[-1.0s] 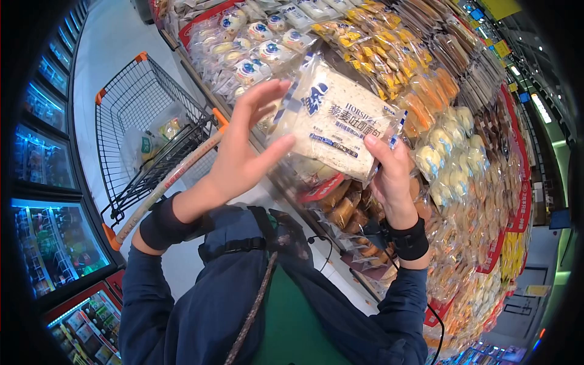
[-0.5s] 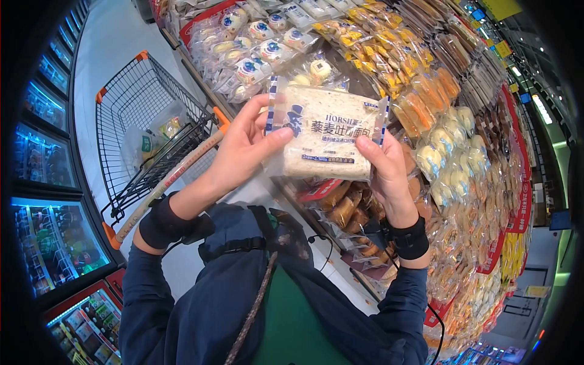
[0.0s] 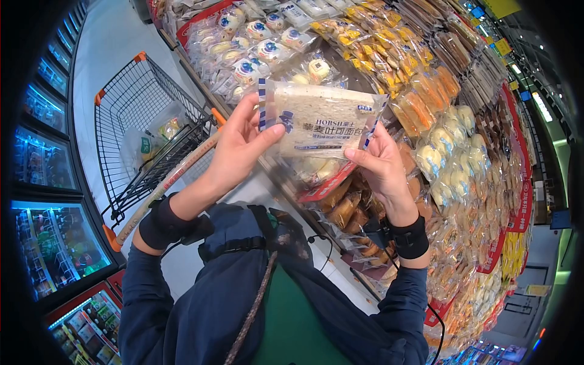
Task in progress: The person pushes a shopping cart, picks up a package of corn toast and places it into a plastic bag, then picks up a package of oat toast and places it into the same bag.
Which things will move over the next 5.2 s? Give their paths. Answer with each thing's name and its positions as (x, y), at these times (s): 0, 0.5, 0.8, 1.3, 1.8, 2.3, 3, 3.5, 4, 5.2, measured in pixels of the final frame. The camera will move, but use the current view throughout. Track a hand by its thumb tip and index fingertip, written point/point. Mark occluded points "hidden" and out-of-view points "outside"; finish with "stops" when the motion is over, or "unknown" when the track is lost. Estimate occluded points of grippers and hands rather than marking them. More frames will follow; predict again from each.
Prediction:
white toast package with blue-striped edges: (319, 120) (316, 116) (313, 117) (314, 124) (312, 113) (309, 116) (421, 78) (487, 70) (490, 75) (492, 75)
left hand: (281, 127)/(278, 93) (277, 119)/(275, 90) (275, 117)/(277, 96) (280, 121)/(285, 101) (277, 117)/(277, 97) (276, 120)/(275, 99) (225, 145)/(222, 120) (218, 150)/(218, 132) (216, 148)/(216, 131) (217, 153)/(217, 131)
right hand: (347, 151)/(350, 110) (346, 154)/(343, 116) (343, 158)/(344, 116) (333, 177)/(339, 128) (350, 140)/(345, 114) (350, 137)/(341, 117) (438, 111)/(434, 100) (495, 96)/(490, 93) (500, 88)/(498, 89) (455, 30)/(459, 21)

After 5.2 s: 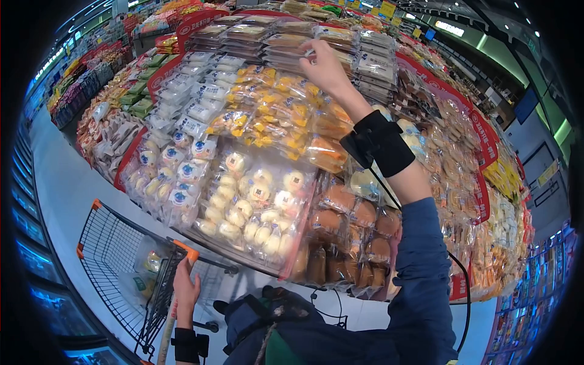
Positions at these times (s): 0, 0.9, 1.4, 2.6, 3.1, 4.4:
right hand: (310, 60)/(310, 47) (371, 65)/(368, 59) (368, 67)/(366, 58) (364, 72)/(369, 57) (370, 74)/(374, 58) (374, 72)/(377, 57)

